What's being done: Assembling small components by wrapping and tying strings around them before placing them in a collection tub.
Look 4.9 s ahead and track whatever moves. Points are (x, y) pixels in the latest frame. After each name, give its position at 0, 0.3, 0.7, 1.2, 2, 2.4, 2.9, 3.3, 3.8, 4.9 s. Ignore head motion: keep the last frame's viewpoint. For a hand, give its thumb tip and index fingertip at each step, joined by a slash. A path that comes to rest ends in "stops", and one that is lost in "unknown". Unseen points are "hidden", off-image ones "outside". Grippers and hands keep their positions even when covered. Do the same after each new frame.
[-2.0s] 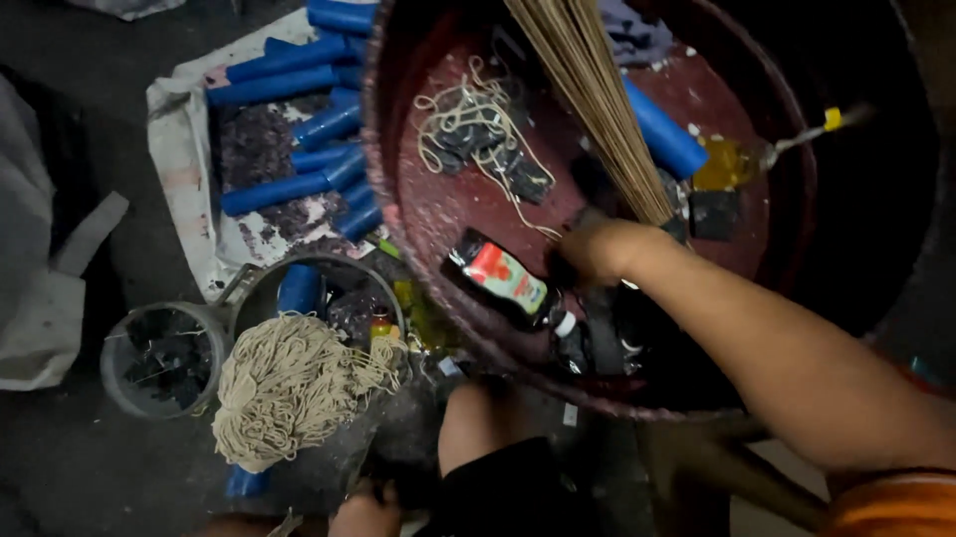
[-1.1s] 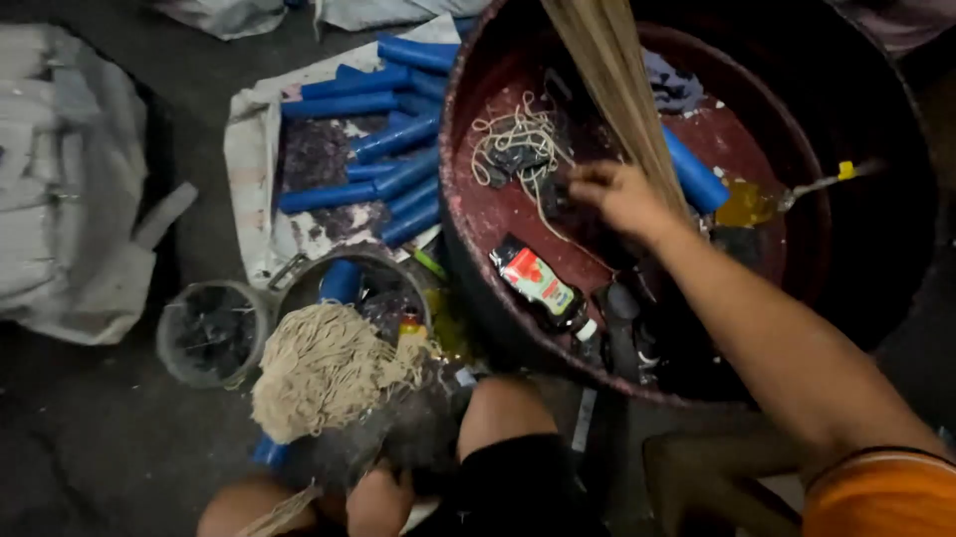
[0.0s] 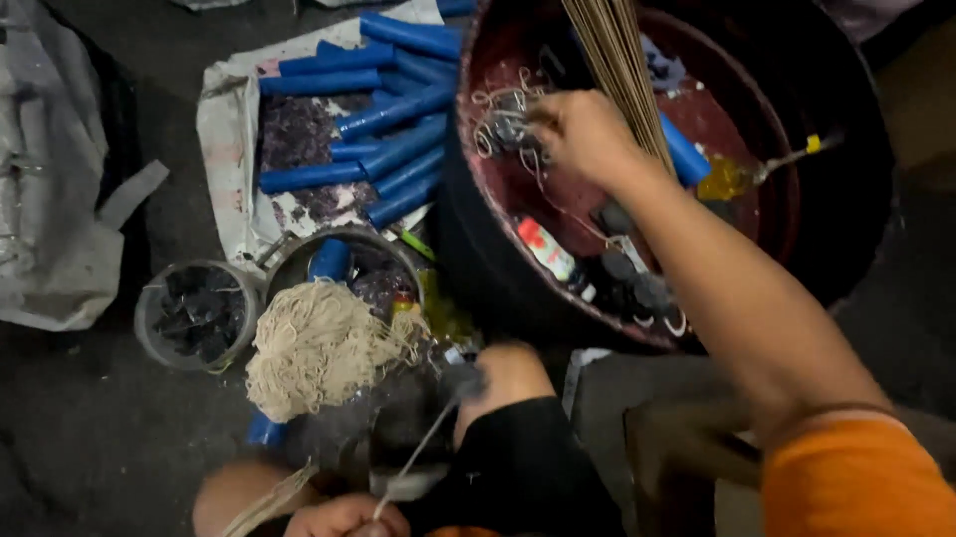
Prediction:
bunch of small dark plastic packets on strings: (465, 380) (361, 428) (417, 354) (403, 523) outside outside (358, 445) (350, 426) (394, 435) outside
small dark plastic packet with string: hidden hidden (540, 118) (547, 290) outside hidden hidden hidden hidden hidden
small dark plastic packet with string: hidden hidden hidden hidden hidden hidden hidden hidden (544, 124) outside
left hand: (377, 530)/(398, 525) (347, 505)/(369, 495) (332, 466)/(359, 452) (332, 516)/(368, 503) (362, 536)/outside outside (342, 517)/(368, 528) (357, 504)/(386, 515) (369, 510)/(391, 526) outside
right hand: (528, 130)/(524, 117) (535, 130)/(530, 115) (571, 66)/(575, 64) (683, 302)/(621, 264) (388, 514)/(390, 524) (409, 461)/(416, 462) (501, 172)/(504, 162) (528, 150)/(553, 137) (532, 155)/(544, 135) outside

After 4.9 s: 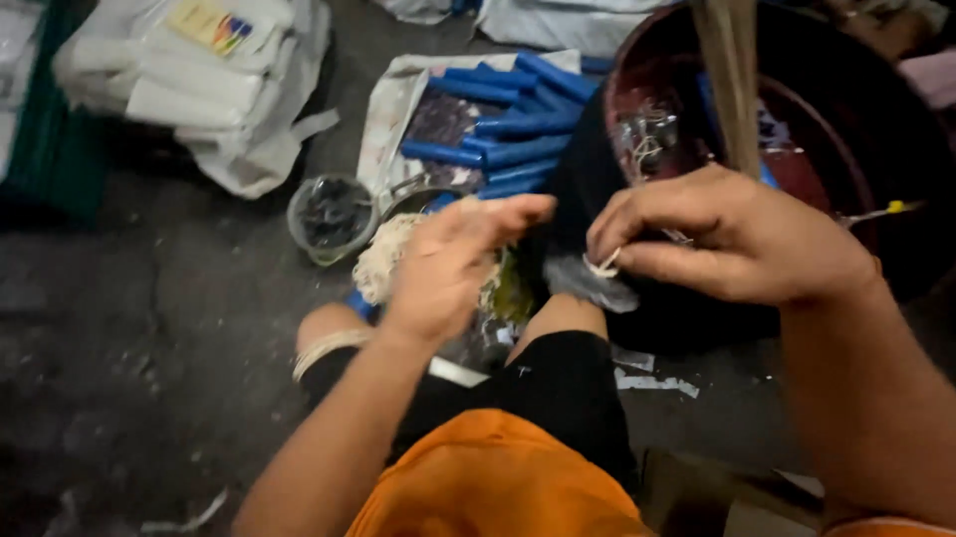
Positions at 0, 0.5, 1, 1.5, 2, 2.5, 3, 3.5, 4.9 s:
bunch of small dark plastic packets on strings: (481, 340) (531, 343) (479, 351) (480, 320) (464, 309) (442, 308) (445, 333) (441, 319) hidden
small dark plastic packet with string: (589, 282) (628, 307) (621, 302) (597, 332) (471, 288) hidden hidden hidden hidden
left hand: (499, 216)/(522, 228) (505, 330)/(513, 347) (438, 340)/(425, 365) (448, 270)/(433, 298) (485, 246)/(469, 276) (465, 232)/(447, 264) (491, 231)/(475, 269) (478, 237)/(453, 266) unknown
right hand: (620, 264)/(599, 264) (639, 274)/(629, 286) (627, 279)/(622, 286) (572, 286)/(555, 300) (468, 285)/(464, 266) (446, 299)/(441, 290) (462, 337)/(428, 324) (447, 319)/(443, 315) (665, 149)/(685, 139)

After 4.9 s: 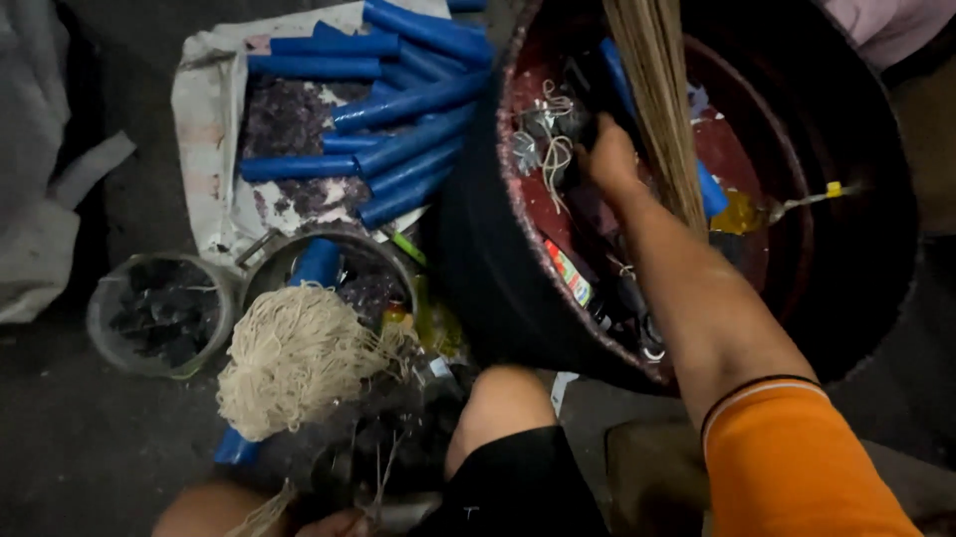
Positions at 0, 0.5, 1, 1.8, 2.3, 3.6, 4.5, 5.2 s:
bunch of small dark plastic packets on strings: hidden (382, 473) outside outside outside (357, 465) outside outside
small dark plastic packet with string: (580, 128) (637, 150) (741, 503) outside (469, 501) hidden hidden hidden
small dark plastic packet with string: hidden hidden hidden hidden hidden hidden (685, 195) outside
right hand: (574, 140)/(593, 122) (648, 171)/(661, 125) (766, 534)/(754, 473) outside (467, 412)/(465, 390) unknown

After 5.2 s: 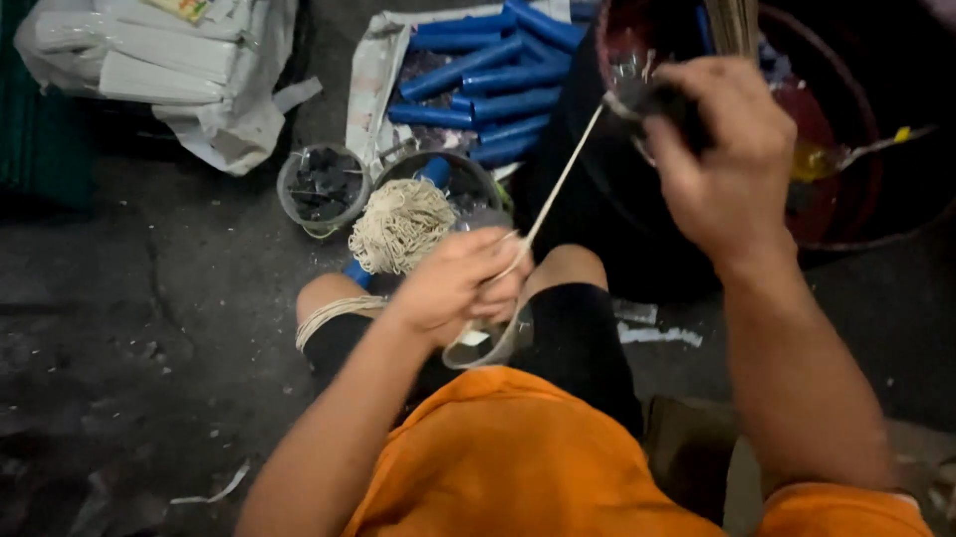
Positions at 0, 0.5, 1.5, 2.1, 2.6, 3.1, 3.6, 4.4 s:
bunch of small dark plastic packets on strings: (485, 337) (477, 270) (473, 253) (487, 236) (486, 263) (486, 308) (472, 239) (485, 215)
small dark plastic packet with string: (657, 107) (533, 232) hidden hidden hidden hidden hidden hidden
small dark plastic packet with string: hidden hidden (641, 76) (674, 47) (548, 97) (567, 154) hidden hidden
left hand: (519, 243)/(519, 268) (419, 261)/(433, 279) (450, 277)/(453, 294) (462, 247)/(467, 263) (529, 185)/(528, 223) (427, 281)/(446, 302) (412, 247)/(405, 275) (424, 251)/(441, 260)
right hand: (652, 112)/(653, 80) (530, 240)/(537, 220) (635, 90)/(650, 76) (679, 55)/(678, 27) (584, 111)/(572, 69) (577, 162)/(580, 146) (655, 39)/(659, 26) (627, 87)/(637, 80)

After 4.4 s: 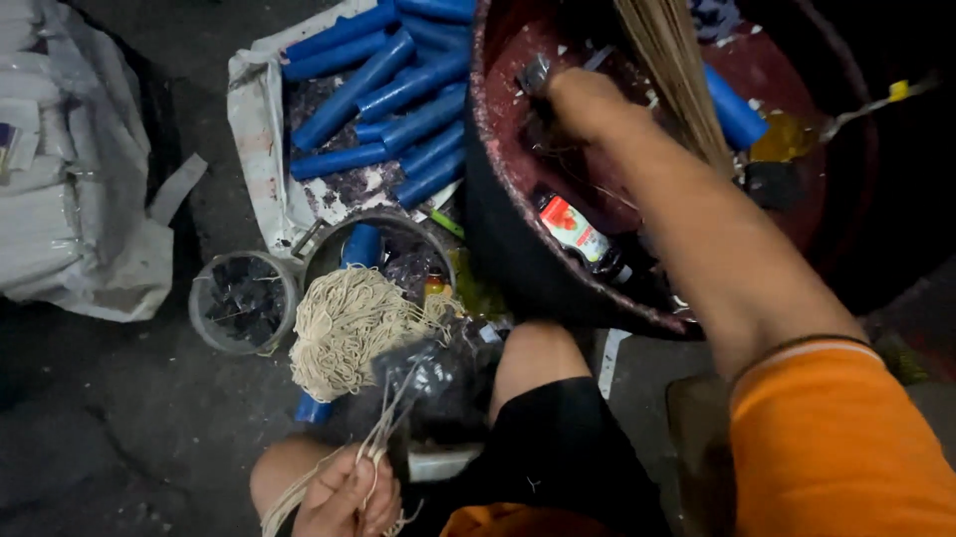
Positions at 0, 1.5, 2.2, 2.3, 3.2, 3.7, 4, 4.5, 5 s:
bunch of small dark plastic packets on strings: (423, 376) outside (401, 385) (409, 384) outside outside outside (423, 407) (415, 407)
small dark plastic packet with string: (541, 78) (423, 461) hidden hidden hidden hidden hidden hidden hidden
small dark plastic packet with string: (519, 109) (519, 109) (519, 109) (519, 109) outside (456, 493) hidden hidden hidden
left hand: (362, 467)/(386, 469) outside (326, 496)/(362, 478) (341, 498)/(372, 478) outside outside (390, 523)/outside (359, 443)/(370, 462) (326, 412)/(347, 412)
right hand: (545, 129)/(556, 115) (453, 386)/(461, 346) (573, 172)/(578, 169) (560, 174)/(572, 174) outside (440, 453)/(450, 459) (471, 384)/(467, 378) (438, 335)/(438, 338) (437, 341)/(446, 349)

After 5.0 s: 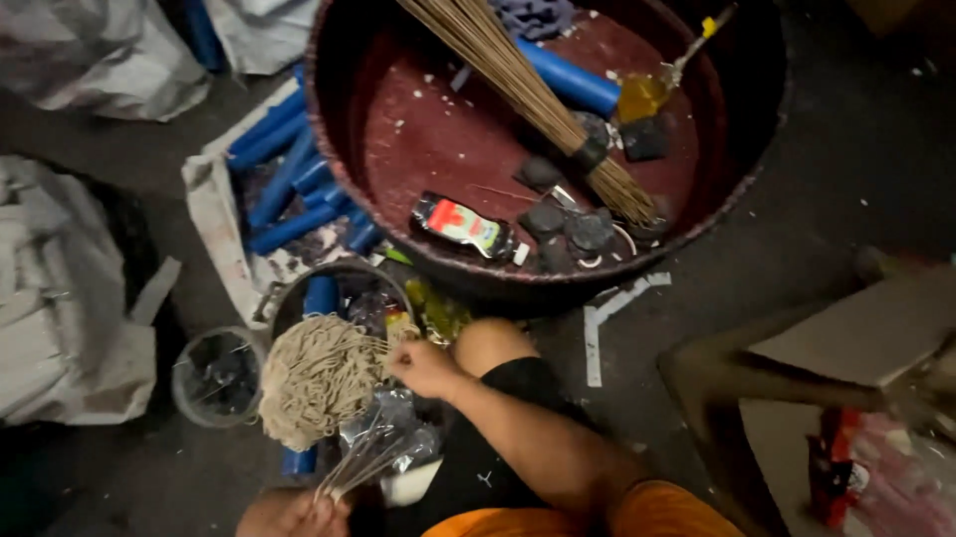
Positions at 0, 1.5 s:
left hand: (304, 452)/(325, 448) (399, 514)/(407, 515)
right hand: (396, 361)/(406, 366) (392, 381)/(382, 384)

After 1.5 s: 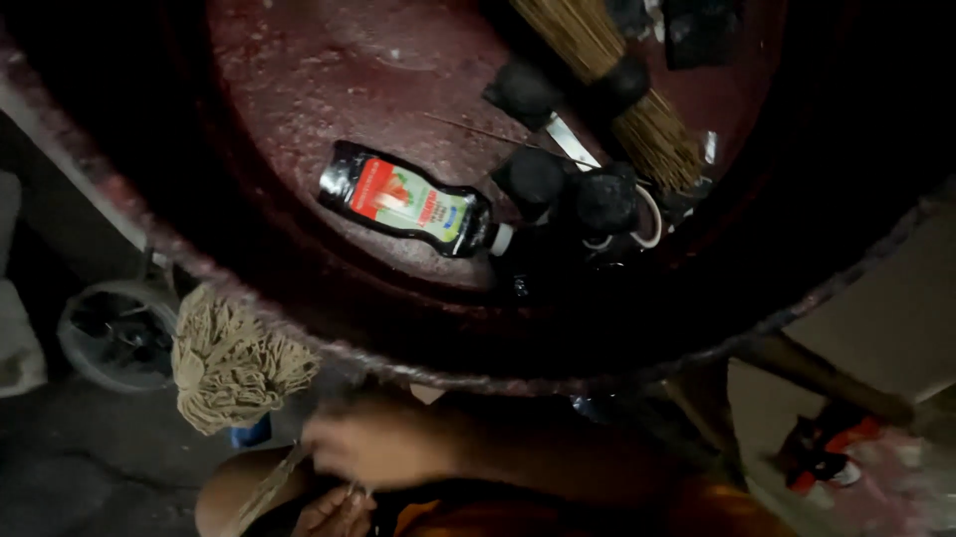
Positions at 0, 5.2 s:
left hand: (361, 500)/(370, 495) outside
right hand: (318, 463)/(309, 446) (230, 498)/(155, 411)

